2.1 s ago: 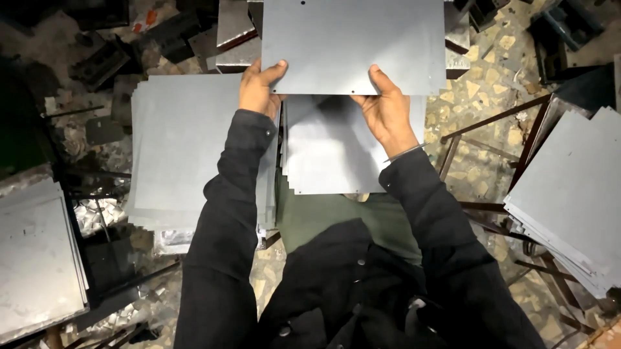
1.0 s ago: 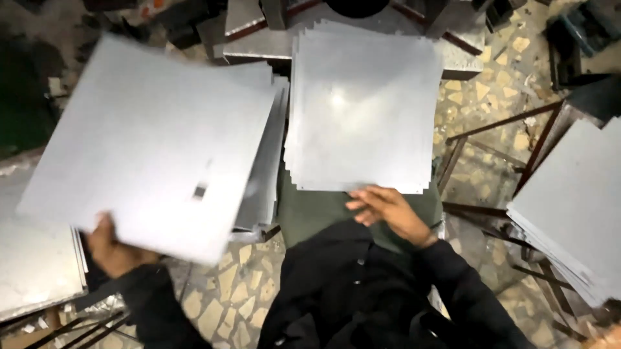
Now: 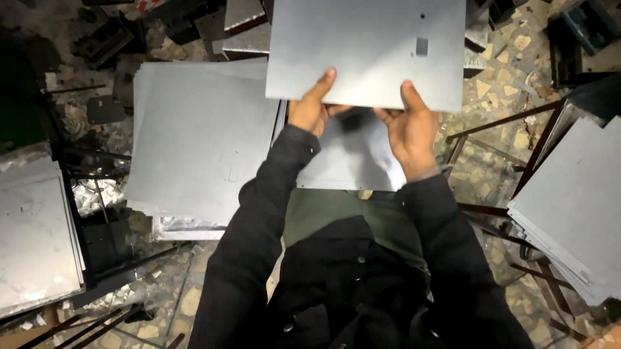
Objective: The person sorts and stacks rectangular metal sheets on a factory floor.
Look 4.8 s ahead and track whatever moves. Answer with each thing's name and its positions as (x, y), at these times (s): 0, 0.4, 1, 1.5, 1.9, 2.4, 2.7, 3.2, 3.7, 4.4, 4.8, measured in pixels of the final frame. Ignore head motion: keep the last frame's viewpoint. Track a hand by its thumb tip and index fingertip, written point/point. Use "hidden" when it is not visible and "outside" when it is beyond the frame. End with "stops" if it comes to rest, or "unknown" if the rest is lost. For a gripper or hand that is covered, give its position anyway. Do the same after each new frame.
grey metal sheet with cutout: (365, 41) (371, 28) (375, 21) (375, 26) (378, 31) (377, 130) (342, 152) (363, 56) (368, 35) (366, 28) (368, 33)
left hand: (331, 71)/(336, 68) (333, 52)/(338, 52) (333, 54)/(338, 54) (334, 52)/(338, 51) (333, 56)/(340, 55) (261, 66)/(266, 71) (272, 71)/(268, 36) (287, 62)/(279, 41) (292, 27)/(292, 15) (291, 28)/(287, 18) (291, 32)/(292, 25)
right hand: (410, 82)/(399, 78) (410, 65)/(398, 66) (411, 65)/(400, 63) (410, 66)/(398, 66) (408, 81)/(399, 77) (487, 75)/(445, 64) (441, 134)/(430, 116) (402, 89)/(394, 81) (408, 62)/(394, 60) (407, 61)/(393, 60) (385, 72)/(369, 75)

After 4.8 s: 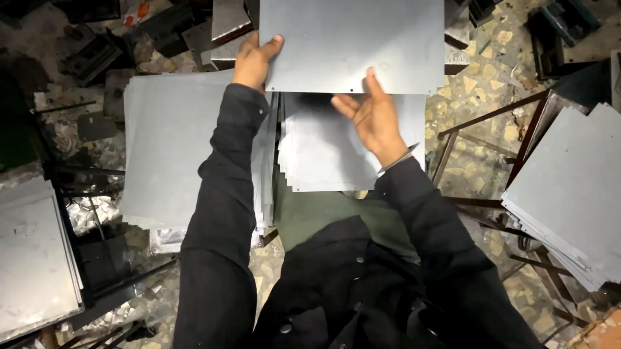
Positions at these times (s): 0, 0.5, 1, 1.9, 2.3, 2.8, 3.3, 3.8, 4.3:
grey metal sheet with cutout: (352, 34) (357, 100) (339, 135) stops
grey metal sheet with cutout: (180, 149) (187, 172) (147, 130) (349, 27) (354, 22) (357, 25) (377, 110) (336, 72) (347, 28)
left hand: (278, 38)/(278, 31) (154, 210)/(113, 232) (82, 207)/(92, 194) (303, 54)/(309, 53) (305, 56)/(314, 57) (313, 61)/(322, 59) (257, 81)/(262, 82) (259, 99)/(279, 82) (262, 43)/(264, 39)
right hand: (373, 71)/(357, 76) (369, 166)/(364, 180) (350, 187)/(338, 185) (380, 61)/(366, 65) (382, 62)/(372, 67) (385, 77)/(374, 81) (467, 86)/(434, 75) (414, 119)/(397, 100) (384, 65)/(369, 64)

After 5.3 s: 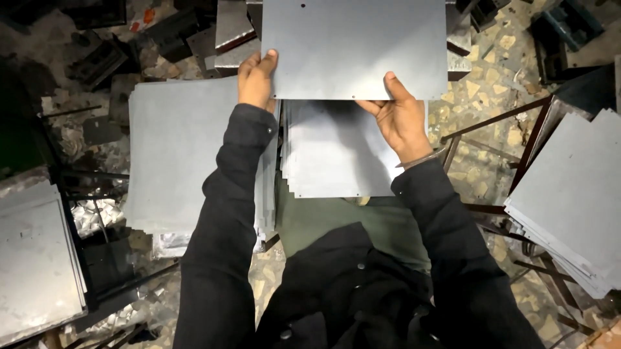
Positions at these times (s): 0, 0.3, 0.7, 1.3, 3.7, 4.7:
grey metal sheet with cutout: (354, 37) (353, 37) (353, 37) (354, 36) (346, 145) (346, 145)
grey metal sheet with cutout: (181, 155) (181, 155) (181, 155) (181, 155) (181, 155) (161, 162)
left hand: (272, 48)/(280, 47) (271, 50)/(279, 48) (270, 50)/(279, 47) (271, 49)/(274, 47) (248, 184)/(230, 170) (108, 222)/(109, 213)
right hand: (390, 74)/(376, 76) (390, 74)/(378, 77) (389, 75)/(379, 78) (392, 70)/(381, 74) (435, 268)/(447, 273) (346, 185)/(336, 176)

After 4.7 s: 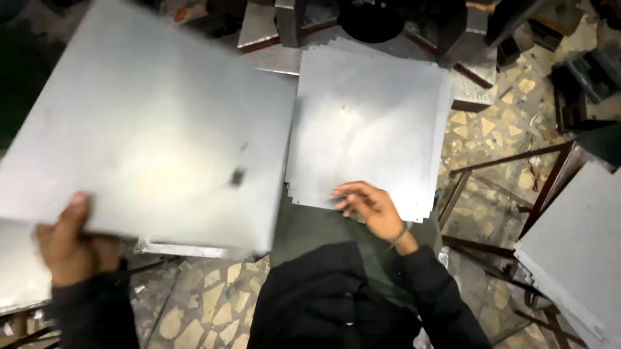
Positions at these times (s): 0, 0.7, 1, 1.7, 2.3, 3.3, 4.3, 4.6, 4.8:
grey metal sheet with cutout: (155, 136) (372, 67) (376, 66) (382, 53) (383, 53) (384, 52) (384, 50) (384, 52) (383, 66)
left hand: (87, 195)/(92, 185) (322, 81)/(325, 76) (327, 73)/(333, 75) (333, 73)/(337, 75) (332, 72)/(335, 73) (333, 73)/(336, 74) (333, 75)/(334, 75) (352, 79)/(355, 71) (349, 113)/(350, 94)
right hand: (351, 197)/(341, 186) (415, 86)/(396, 83) (417, 82)/(400, 81) (423, 82)/(404, 81) (423, 81)/(403, 81) (423, 83)/(403, 82) (423, 84)/(407, 81) (414, 116)/(411, 101) (437, 139)/(444, 122)

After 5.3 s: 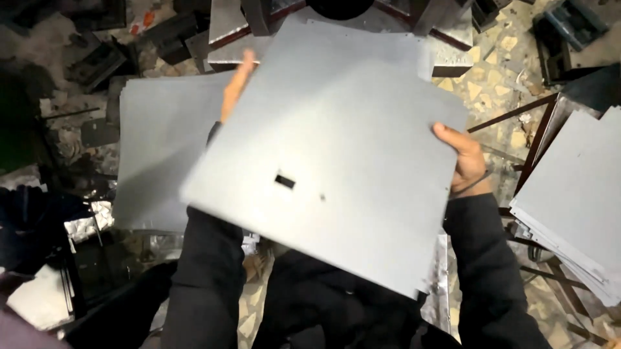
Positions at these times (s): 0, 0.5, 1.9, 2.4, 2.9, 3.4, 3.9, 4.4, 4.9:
grey metal sheet with cutout: (330, 155) (343, 39) (351, 28) (352, 27) (349, 27) (351, 25) (357, 100) (348, 142) (348, 142)
grey metal sheet with cutout: (165, 150) (165, 150) (165, 150) (165, 150) (165, 150) (165, 150) (165, 150) (172, 194) (266, 78)
left hand: (267, 91)/(272, 75) (268, 73)/(266, 53) (268, 45)/(275, 39) (270, 47)/(275, 39) (269, 48)/(274, 43) (269, 47)/(275, 41) (203, 176)/(172, 169) (127, 248)/(131, 247) (216, 160)/(223, 156)
right hand: (442, 125)/(424, 119) (390, 86)/(383, 78) (393, 61)/(380, 59) (394, 63)/(383, 61) (393, 62)/(380, 59) (391, 61)/(377, 61) (368, 164)/(357, 171) (374, 187)/(358, 201) (332, 211)/(324, 187)

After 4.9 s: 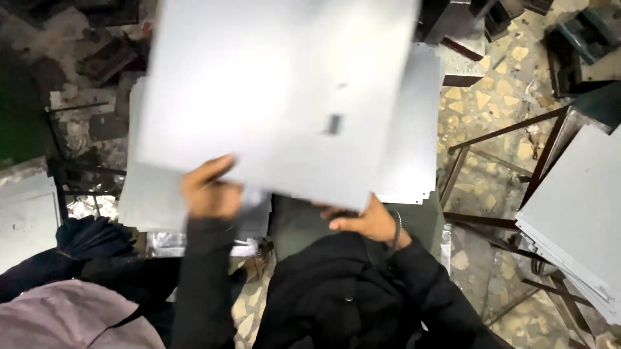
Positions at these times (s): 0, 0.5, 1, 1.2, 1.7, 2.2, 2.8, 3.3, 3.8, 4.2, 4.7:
grey metal sheet with cutout: (279, 82) (356, 40) (364, 24) (366, 27) (364, 29) (366, 39) (380, 134) (343, 82) (357, 33) (366, 28) (364, 30)
left hand: (222, 160)/(230, 156) (319, 80)/(327, 75) (317, 55)/(327, 58) (318, 58)/(326, 59) (316, 56)/(325, 57) (316, 59)/(326, 58) (275, 98)/(280, 88) (232, 86)/(269, 76) (279, 48)/(285, 41) (286, 49)/(289, 44) (285, 51)/(293, 45)
right hand: (337, 216)/(330, 191) (401, 85)/(386, 82) (407, 71)/(395, 71) (408, 71)/(395, 72) (406, 71)/(393, 72) (406, 76)/(394, 76) (482, 121)/(446, 123) (433, 122)/(424, 102) (431, 61)/(417, 57) stops

